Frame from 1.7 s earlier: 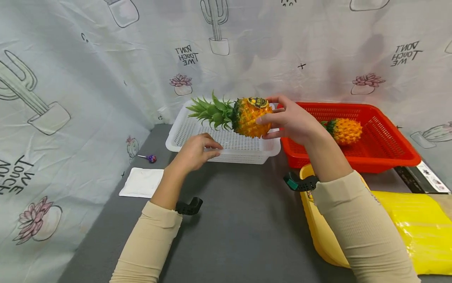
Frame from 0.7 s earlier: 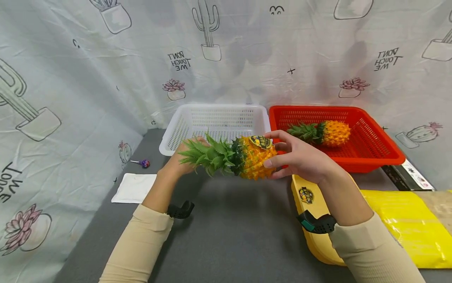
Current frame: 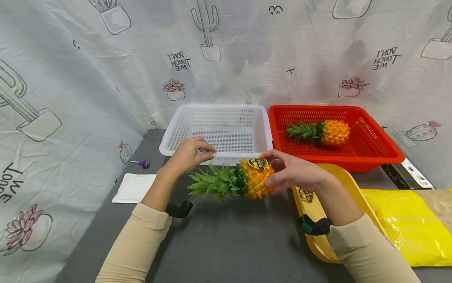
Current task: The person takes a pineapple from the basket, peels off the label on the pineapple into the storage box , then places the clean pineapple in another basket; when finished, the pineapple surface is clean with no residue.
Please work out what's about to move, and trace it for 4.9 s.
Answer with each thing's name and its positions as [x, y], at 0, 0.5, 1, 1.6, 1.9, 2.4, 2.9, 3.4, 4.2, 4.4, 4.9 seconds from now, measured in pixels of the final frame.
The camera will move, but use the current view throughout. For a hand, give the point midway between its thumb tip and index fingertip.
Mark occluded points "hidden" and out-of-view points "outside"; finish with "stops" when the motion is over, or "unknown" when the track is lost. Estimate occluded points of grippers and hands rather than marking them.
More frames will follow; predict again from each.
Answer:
small artificial pineapple: [247, 178] [247, 184] [244, 190] [242, 192] [242, 193] [244, 194] [246, 195] [245, 199] stops
round black and yellow label: [258, 164] [256, 170] [255, 177] [253, 182] [253, 182] [253, 182] [253, 182] [252, 191] [253, 192] [253, 191] [257, 185]
left hand: [212, 155] [212, 155] [212, 155] [213, 156] [215, 158] [235, 179] [243, 191] [242, 194] stops
right hand: [261, 170] [259, 177] [257, 182] [255, 186] [256, 187] [256, 188] [256, 191] [254, 186] [253, 185] [253, 185] [257, 180]

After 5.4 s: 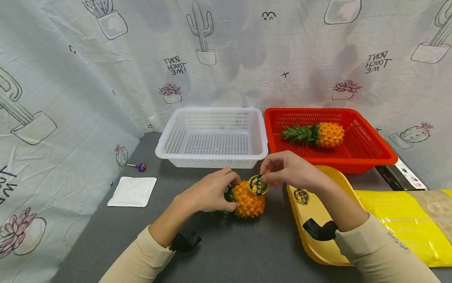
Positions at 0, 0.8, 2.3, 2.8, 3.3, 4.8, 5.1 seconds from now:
round black and yellow label: [258, 185] [278, 183] [321, 192] [322, 195] stops
right hand: [261, 179] [280, 176] [322, 185] [321, 190] [321, 189] [291, 176] [279, 175]

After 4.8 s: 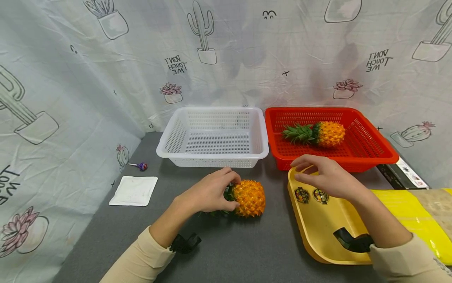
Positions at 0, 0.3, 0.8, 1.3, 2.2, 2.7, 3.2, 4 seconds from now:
small artificial pineapple: [242, 198] [242, 198] [241, 199] [241, 198] [237, 198] [235, 199] [243, 203] [279, 174]
left hand: [238, 197] [238, 197] [238, 197] [237, 196] [223, 182] [205, 160] stops
right hand: [291, 175] [280, 174] [258, 183] [245, 192] [234, 199] [236, 202] [243, 205] [277, 176]

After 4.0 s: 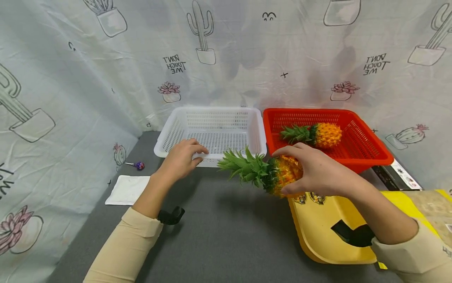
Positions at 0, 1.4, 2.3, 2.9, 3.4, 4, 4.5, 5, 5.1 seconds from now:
small artificial pineapple: [277, 175] [332, 137] [327, 143] [326, 145] [328, 145] [326, 146] [323, 146] [330, 146] [330, 146]
right hand: [275, 177] [332, 138] [329, 145] [330, 148] [329, 147] [327, 149] [323, 143] [308, 149] [306, 150]

